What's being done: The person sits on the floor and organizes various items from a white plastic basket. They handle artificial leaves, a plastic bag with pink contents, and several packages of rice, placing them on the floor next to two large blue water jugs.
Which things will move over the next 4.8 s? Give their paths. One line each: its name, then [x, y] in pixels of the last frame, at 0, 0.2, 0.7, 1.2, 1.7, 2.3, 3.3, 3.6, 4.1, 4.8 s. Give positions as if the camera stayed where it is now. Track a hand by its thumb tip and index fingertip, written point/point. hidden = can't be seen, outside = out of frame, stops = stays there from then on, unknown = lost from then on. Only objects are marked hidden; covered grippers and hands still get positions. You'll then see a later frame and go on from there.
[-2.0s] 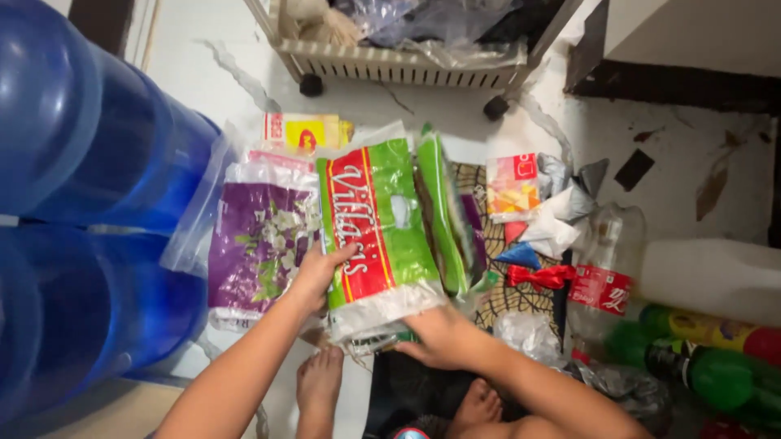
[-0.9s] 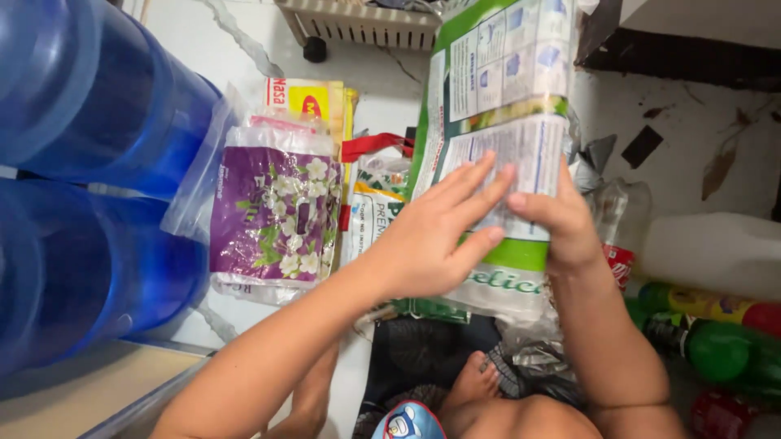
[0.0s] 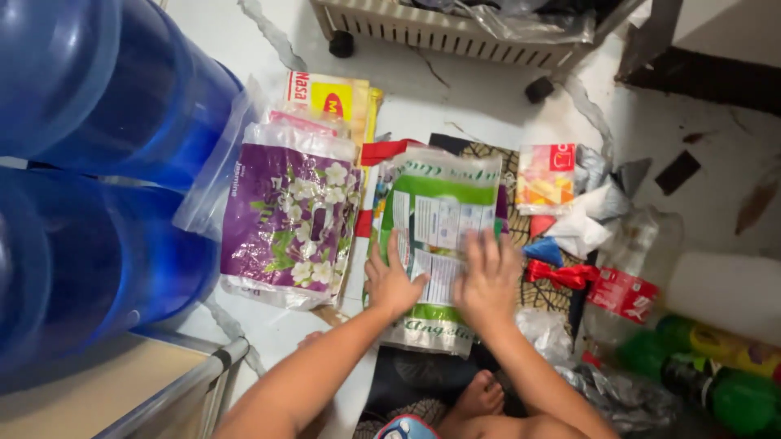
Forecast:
stack of green and white rice bags: [437, 250] [438, 243] [427, 244] [430, 246] [433, 237] [438, 248] [440, 247] [437, 241] [425, 247] [436, 330]
purple floral jasmine rice bag: [290, 219] [290, 219] [290, 219] [290, 219] [290, 219] [290, 219] [290, 219] [290, 219] [279, 214] [328, 204]
crumpled translucent plastic bag: hidden hidden outside outside outside [639, 324] [522, 366] stops
left hand: [428, 278]/[391, 229] [429, 277]/[394, 231] [457, 313]/[432, 247] [454, 313]/[429, 245] [456, 309]/[432, 242] [458, 326]/[427, 253] [465, 314]/[436, 247] [463, 305]/[436, 243] [318, 221]/[292, 211] [353, 209]/[337, 197]
right hand: [454, 275]/[471, 235] [426, 255]/[428, 221] [429, 246]/[424, 213] outside outside [731, 334]/[757, 312] [525, 300]/[524, 284] [504, 266]/[514, 252] [424, 255]/[426, 223] [390, 227]/[398, 177]

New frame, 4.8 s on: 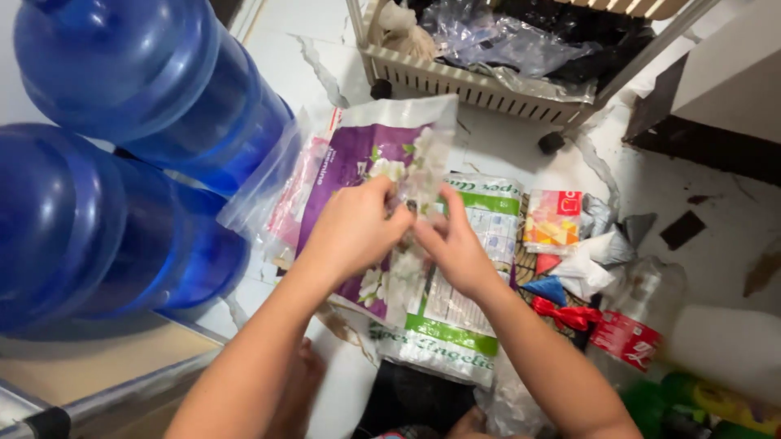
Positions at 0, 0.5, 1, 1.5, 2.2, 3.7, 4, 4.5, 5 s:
stack of green and white rice bags: [458, 278] [458, 278] [458, 278] [458, 278] [450, 275] [424, 271] [417, 276] [436, 280] [461, 276]
purple floral jasmine rice bag: [372, 201] [379, 142] [442, 241] [432, 197] [310, 200] [326, 207] [326, 207] [326, 207] [321, 203]
left hand: [395, 199]/[382, 191] [351, 148]/[337, 124] [536, 362]/[529, 355] [427, 200]/[421, 184] [372, 233]/[372, 231] [411, 288]/[393, 250] [408, 287]/[391, 254] [432, 295]/[408, 253] [382, 261]/[382, 224]
right hand: [419, 225]/[430, 190] [435, 184]/[483, 128] [393, 221]/[397, 200] [399, 277]/[384, 271] [466, 276]/[509, 253] [476, 265]/[484, 256] [462, 276]/[457, 275] [461, 288]/[456, 271] [491, 291]/[487, 276]

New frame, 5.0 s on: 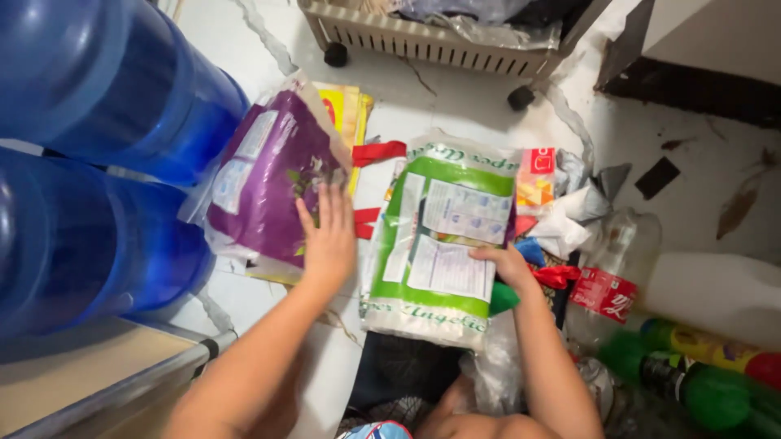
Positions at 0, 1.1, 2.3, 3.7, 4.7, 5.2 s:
stack of green and white rice bags: [442, 241] [643, 304] [438, 322] [404, 327] [477, 306] [496, 302]
purple floral jasmine rice bag: [278, 180] [377, 167] [426, 132] [406, 122] [487, 107] [481, 104]
left hand: [354, 237]/[349, 197] [456, 162]/[470, 145] [434, 202]/[464, 185] [444, 168]/[440, 161] [390, 168]/[406, 150] [382, 183]/[392, 152]
right hand: [474, 254]/[469, 238] [660, 262]/[640, 230] [475, 300]/[471, 263] [423, 262]/[422, 232] [508, 235]/[503, 220] [521, 228]/[495, 222]

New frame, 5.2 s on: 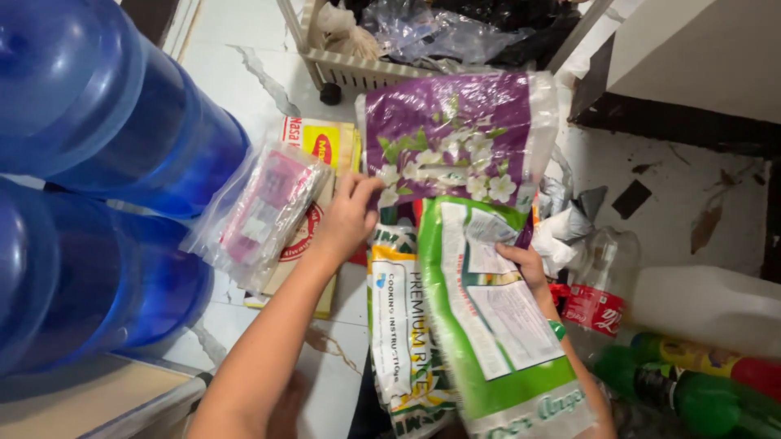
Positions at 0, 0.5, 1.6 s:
purple floral jasmine rice bag: [454, 140] [463, 137] [429, 159]
left hand: [373, 210]/[381, 182] [360, 175]/[359, 158] [384, 264]/[381, 266]
right hand: [499, 247]/[476, 243] [506, 247]/[479, 257] [503, 251]/[497, 232]

